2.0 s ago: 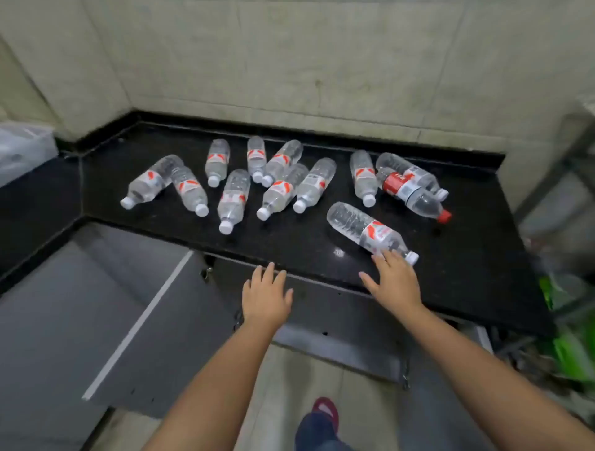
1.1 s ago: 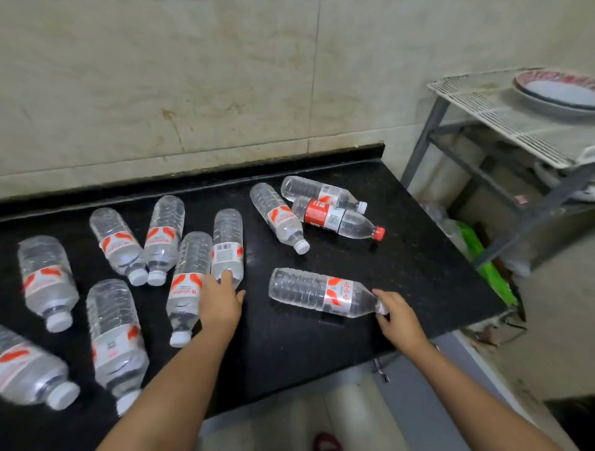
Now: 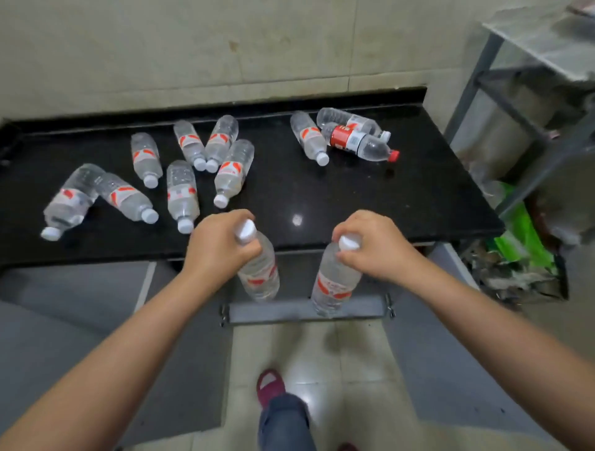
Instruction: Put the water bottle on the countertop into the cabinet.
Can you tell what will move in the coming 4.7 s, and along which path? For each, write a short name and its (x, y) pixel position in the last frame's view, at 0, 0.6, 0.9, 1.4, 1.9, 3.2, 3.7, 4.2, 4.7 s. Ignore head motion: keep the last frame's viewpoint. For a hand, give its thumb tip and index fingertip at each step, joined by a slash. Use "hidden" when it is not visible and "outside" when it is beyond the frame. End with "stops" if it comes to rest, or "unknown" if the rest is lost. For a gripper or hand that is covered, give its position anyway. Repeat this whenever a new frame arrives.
clear water bottle with white cap: (337, 276) (351, 329) (350, 314) (346, 301) (346, 300) (371, 279) stops
clear water bottle with white cap: (258, 267) (308, 336) (314, 315) (319, 304) (317, 302) (334, 294) (338, 292) (362, 279) (363, 281)
left hand: (255, 241)/(254, 221) (298, 340)/(301, 329) (308, 317)/(309, 307) (317, 290)/(311, 284) (316, 290)/(319, 279) (333, 282)/(333, 266) (338, 279)/(337, 269) (365, 267)/(363, 260) (367, 268)/(366, 261)
right hand: (338, 247)/(328, 234) (360, 331)/(354, 323) (356, 312)/(351, 307) (348, 292)/(345, 286) (345, 292)/(341, 284) (375, 269)/(375, 263) (375, 266)/(372, 255) (376, 270)/(376, 258) (377, 290)/(375, 278)

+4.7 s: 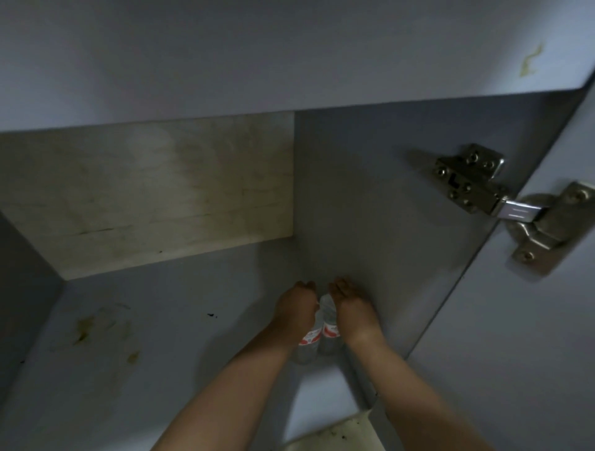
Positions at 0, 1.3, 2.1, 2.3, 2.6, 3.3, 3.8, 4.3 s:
clear water bottle with white cap: (329, 325) (337, 314) stops
clear water bottle with white cap: (310, 335) (306, 321) stops

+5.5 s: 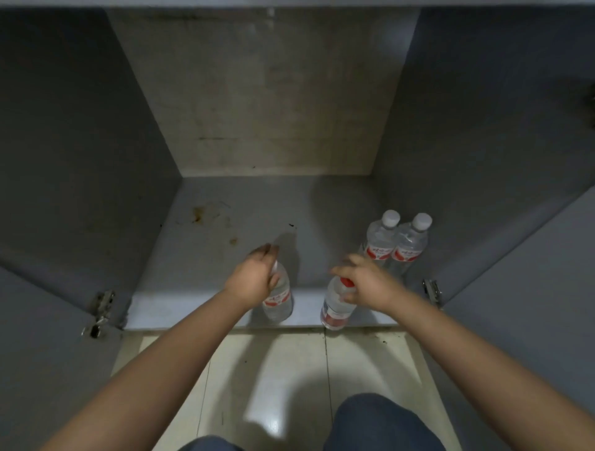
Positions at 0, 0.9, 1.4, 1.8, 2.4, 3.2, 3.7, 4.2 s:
clear water bottle with red cap: (337, 304) (347, 248) (348, 248) (347, 248) (347, 247) (348, 238) stops
clear water bottle with white cap: (277, 294) (277, 294) (289, 280) (325, 250) (324, 247) (317, 233) stops
left hand: (278, 269)/(275, 239) (271, 267)/(268, 238) (292, 257)/(291, 235) (327, 225)/(325, 204) (329, 223)/(330, 201) (242, 303)/(240, 263) unknown
right hand: (342, 288)/(332, 267) (351, 221)/(357, 215) (349, 222)/(353, 215) (345, 223)/(347, 212) (345, 224)/(348, 199) (324, 318)/(349, 346) unknown

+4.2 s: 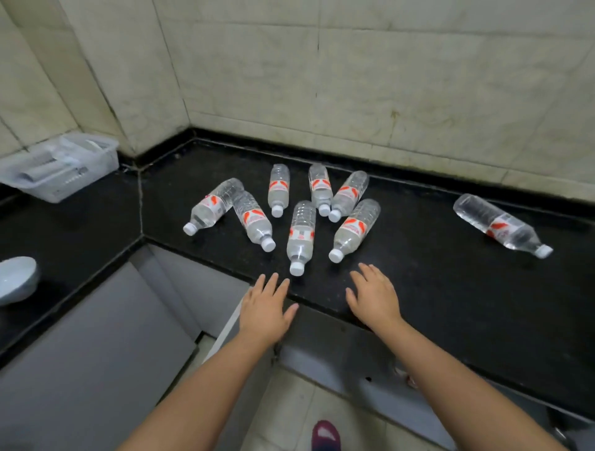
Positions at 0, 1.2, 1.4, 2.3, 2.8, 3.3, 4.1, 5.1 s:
clear water bottle with white cap: (355, 229) (363, 290) (368, 383) (380, 404) (371, 388) (369, 380) (380, 364) (384, 366)
clear water bottle with white cap: (300, 235) (279, 276) (277, 356) (351, 394) (344, 375) (343, 375) (345, 372) (371, 362)
left hand: (297, 297)/(287, 270) (264, 288)/(271, 276) (283, 327)/(295, 305) (339, 387)/(350, 384) (343, 365)/(350, 355) (345, 370)/(347, 350) (350, 358)/(352, 338) (374, 346)/(370, 337)
right hand: (352, 315)/(357, 293) (379, 314)/(374, 295) (385, 352)/(391, 322) (385, 412)/(382, 398) (377, 383)/(372, 372) (376, 371)/(375, 358) (387, 351)/(386, 344) (391, 353)/(391, 335)

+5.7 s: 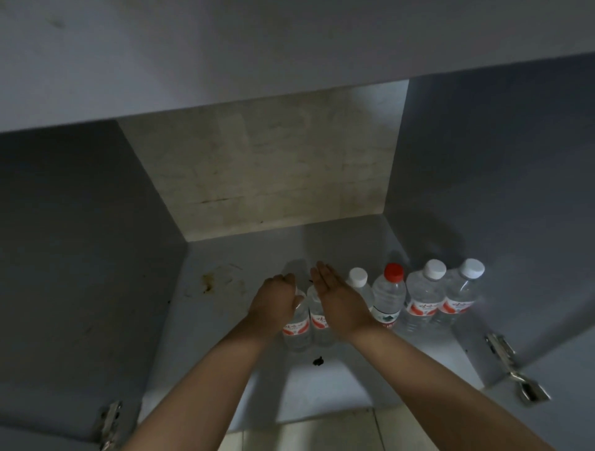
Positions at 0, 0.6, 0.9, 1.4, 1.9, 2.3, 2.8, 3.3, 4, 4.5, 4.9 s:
clear water bottle with white cap: (321, 316) (321, 304) stops
clear water bottle with white cap: (297, 322) (290, 311) stops
clear water bottle with white cap: hidden hidden outside outside outside outside outside hidden hidden outside (250, 416)
clear water bottle with white cap: hidden hidden outside outside outside outside outside hidden hidden outside (191, 402)
left hand: (299, 293)/(288, 282) (274, 362)/(272, 324) outside/(140, 427) unknown
right hand: (325, 289)/(314, 258) (331, 420)/(329, 365) outside unknown

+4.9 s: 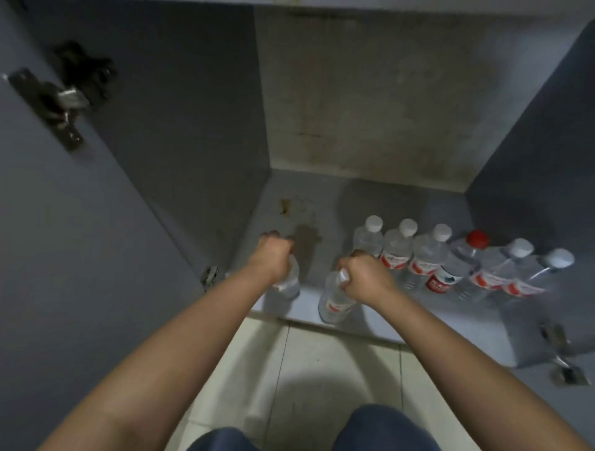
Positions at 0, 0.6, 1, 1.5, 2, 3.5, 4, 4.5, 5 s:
clear water bottle with white cap: (337, 298) (340, 288) (339, 290) (332, 253) (334, 249) (323, 127) (323, 127) (323, 127) hidden
clear water bottle with white cap: (287, 277) (286, 278) (279, 278) (275, 278) (275, 276) (300, 204) (300, 204) (300, 204) hidden
left hand: (287, 256)/(288, 245) (277, 255)/(287, 247) (283, 246)/(270, 234) (277, 249)/(275, 220) (275, 255)/(273, 239) (258, 259)/(263, 238) unknown
right hand: (346, 277)/(339, 268) (339, 266)/(337, 252) (337, 267)/(337, 254) (337, 231)/(338, 224) (341, 222)/(342, 216) (331, 286)/(343, 292) unknown

